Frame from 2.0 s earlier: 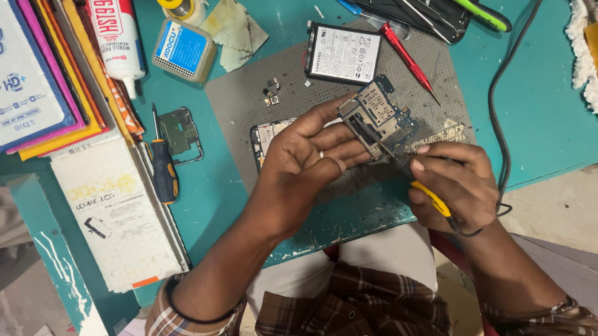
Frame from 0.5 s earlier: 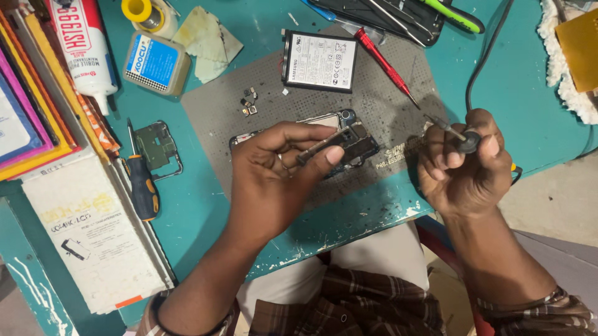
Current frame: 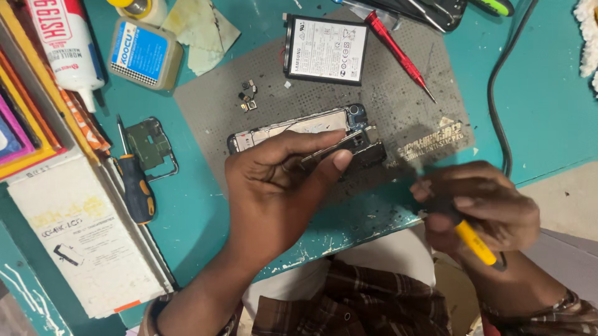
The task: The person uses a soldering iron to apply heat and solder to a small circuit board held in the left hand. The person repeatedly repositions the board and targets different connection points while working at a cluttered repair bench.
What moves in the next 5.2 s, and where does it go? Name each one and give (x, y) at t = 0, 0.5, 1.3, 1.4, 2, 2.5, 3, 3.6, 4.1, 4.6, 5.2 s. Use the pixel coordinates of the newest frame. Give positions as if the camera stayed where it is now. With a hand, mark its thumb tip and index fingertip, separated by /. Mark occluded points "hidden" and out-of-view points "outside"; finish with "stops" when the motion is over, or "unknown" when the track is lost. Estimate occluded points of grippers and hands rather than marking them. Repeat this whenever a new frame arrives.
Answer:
small phone circuit board: (349, 149) (356, 141) (359, 144) (359, 144) (360, 147) (360, 148) (359, 146) (362, 149) stops
yellow-handled soldering iron: (454, 220) (432, 211) (438, 213) stops
left hand: (342, 159)/(341, 136) (347, 154)/(346, 136) (352, 158)/(352, 139) (352, 158)/(352, 140) (352, 162)/(352, 143) (352, 163)/(351, 144) (352, 161)/(351, 140) (356, 163)/(355, 144) stops
right hand: (450, 225)/(467, 200) (413, 202)/(446, 197) (414, 210)/(448, 198) (414, 208)/(446, 196) (415, 208)/(447, 197) (415, 215)/(447, 200) (419, 211)/(450, 200) (419, 202)/(449, 193) (417, 208)/(442, 197) (420, 206)/(445, 194) (419, 209)/(447, 196)

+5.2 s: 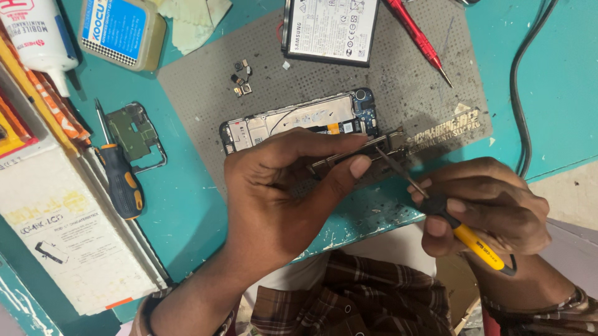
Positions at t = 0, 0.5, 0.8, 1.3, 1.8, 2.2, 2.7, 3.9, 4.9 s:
right hand: (423, 212)/(454, 200) (420, 216)/(457, 204) (417, 224)/(454, 206) (419, 216)/(455, 202) (424, 213)/(460, 205) (427, 205)/(456, 200) (431, 203)/(459, 197) (428, 201)/(454, 200) (432, 206)/(467, 201)

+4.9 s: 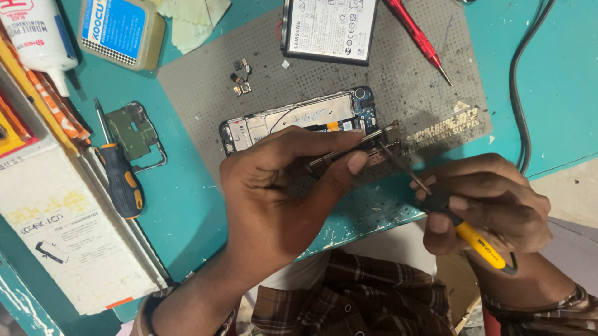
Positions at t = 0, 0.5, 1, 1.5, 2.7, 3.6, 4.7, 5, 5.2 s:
small phone circuit board: (363, 147) (363, 147) (362, 147) (361, 148) (330, 141) (378, 161) (377, 160) (373, 151) (368, 127)
yellow-handled soldering iron: (449, 216) (447, 218) (447, 217) (446, 217) (476, 184) (471, 186) (463, 182) (455, 173) (441, 152)
left hand: (356, 161)/(353, 148) (354, 160)/(353, 142) (354, 161)/(353, 143) (355, 162)/(353, 144) (320, 117)/(314, 111) (367, 181)/(355, 122) (369, 179)/(352, 112) (360, 172)/(343, 111) (363, 145)/(344, 77)
right hand: (432, 204)/(468, 199) (430, 211)/(464, 204) (427, 210)/(460, 199) (427, 212)/(458, 201) (467, 206)/(473, 175) (478, 191)/(479, 171) (468, 189)/(470, 172) (457, 178)/(471, 161) (435, 153)/(448, 143)

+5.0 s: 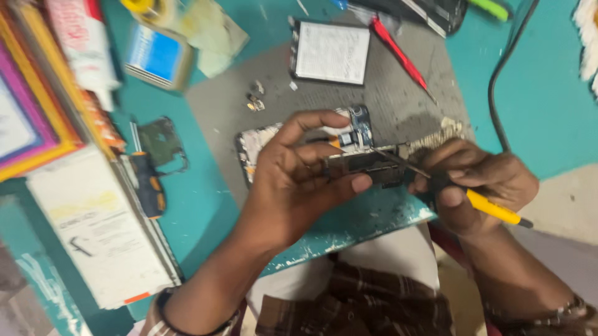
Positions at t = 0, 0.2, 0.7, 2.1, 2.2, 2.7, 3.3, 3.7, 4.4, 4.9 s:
small phone circuit board: (370, 165) (366, 144) (365, 119) (349, 124) (348, 122) (349, 120) (342, 102) (343, 112) (349, 114) (352, 118)
yellow-handled soldering iron: (448, 186) (435, 167) (431, 133) (426, 147) (424, 147) (420, 148) (448, 117) stops
left hand: (358, 184)/(342, 129) (361, 159)/(344, 99) (360, 133)/(348, 80) (345, 138)/(329, 81) (344, 137)/(326, 79) (344, 135)/(328, 78) (335, 87)/(340, 76) (339, 92)/(338, 87) (351, 99)/(351, 89) (357, 106)/(354, 98)
right hand: (450, 190)/(463, 175) (430, 168)/(441, 159) (431, 130)/(431, 132) (422, 146)/(425, 140) (414, 149)/(421, 140) (412, 150)/(424, 141) (448, 116)/(450, 115) (449, 117)/(452, 113) (454, 116)/(457, 116) (453, 117)/(458, 114)

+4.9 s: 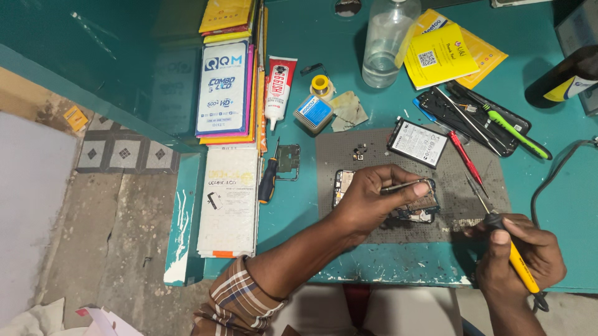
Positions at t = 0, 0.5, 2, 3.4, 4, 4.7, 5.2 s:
small phone circuit board: (416, 200) (410, 194) (420, 207) (392, 195) (418, 183) (425, 186) (424, 186)
yellow-handled soldering iron: (500, 231) (501, 232) (473, 245) (488, 242) (479, 240) (469, 241) (458, 244)
left hand: (424, 191)/(420, 187) (413, 177)/(414, 175) (419, 212)/(415, 169) (401, 180)/(397, 181) (405, 195)/(402, 158) (411, 199)/(404, 166) (412, 199)/(404, 163)
right hand: (501, 229)/(506, 230) (502, 230)/(505, 233) (461, 242)/(477, 238) (477, 242)/(494, 234) (470, 241)/(484, 230) (456, 242)/(469, 231) (445, 242)/(459, 234)

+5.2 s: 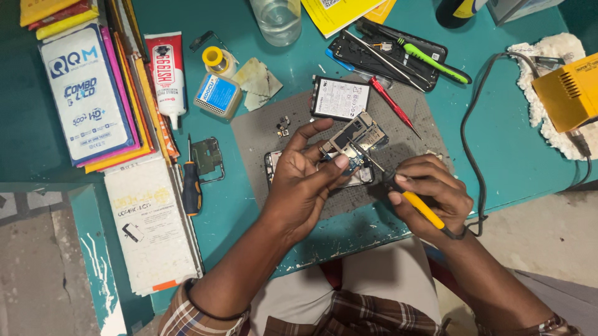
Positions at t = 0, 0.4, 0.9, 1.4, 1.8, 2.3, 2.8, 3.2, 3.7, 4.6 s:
small phone circuit board: (355, 142) (354, 142) (332, 143) (325, 149) (343, 144) (348, 145) stops
yellow-handled soldering iron: (399, 190) (409, 173) (413, 167) (407, 178) (407, 180) (410, 177) (410, 177) (408, 177) (399, 184) (424, 171)
left hand: (345, 161)/(331, 123) (344, 161)/(330, 121) (335, 146)/(327, 126) (329, 151)/(318, 136) (337, 157)/(337, 128) (338, 162)/(341, 131) (338, 163)/(341, 132) (339, 164)/(343, 132) (339, 162)/(343, 130) (338, 156)/(341, 127)
right hand: (387, 192)/(398, 181) (402, 178)/(412, 165) (409, 171)/(416, 157) (400, 185)/(411, 169) (397, 187)/(406, 169) (403, 184)/(409, 168) (403, 188)/(410, 167) (401, 186)/(408, 166) (392, 193)/(399, 173) (419, 176)/(424, 158)

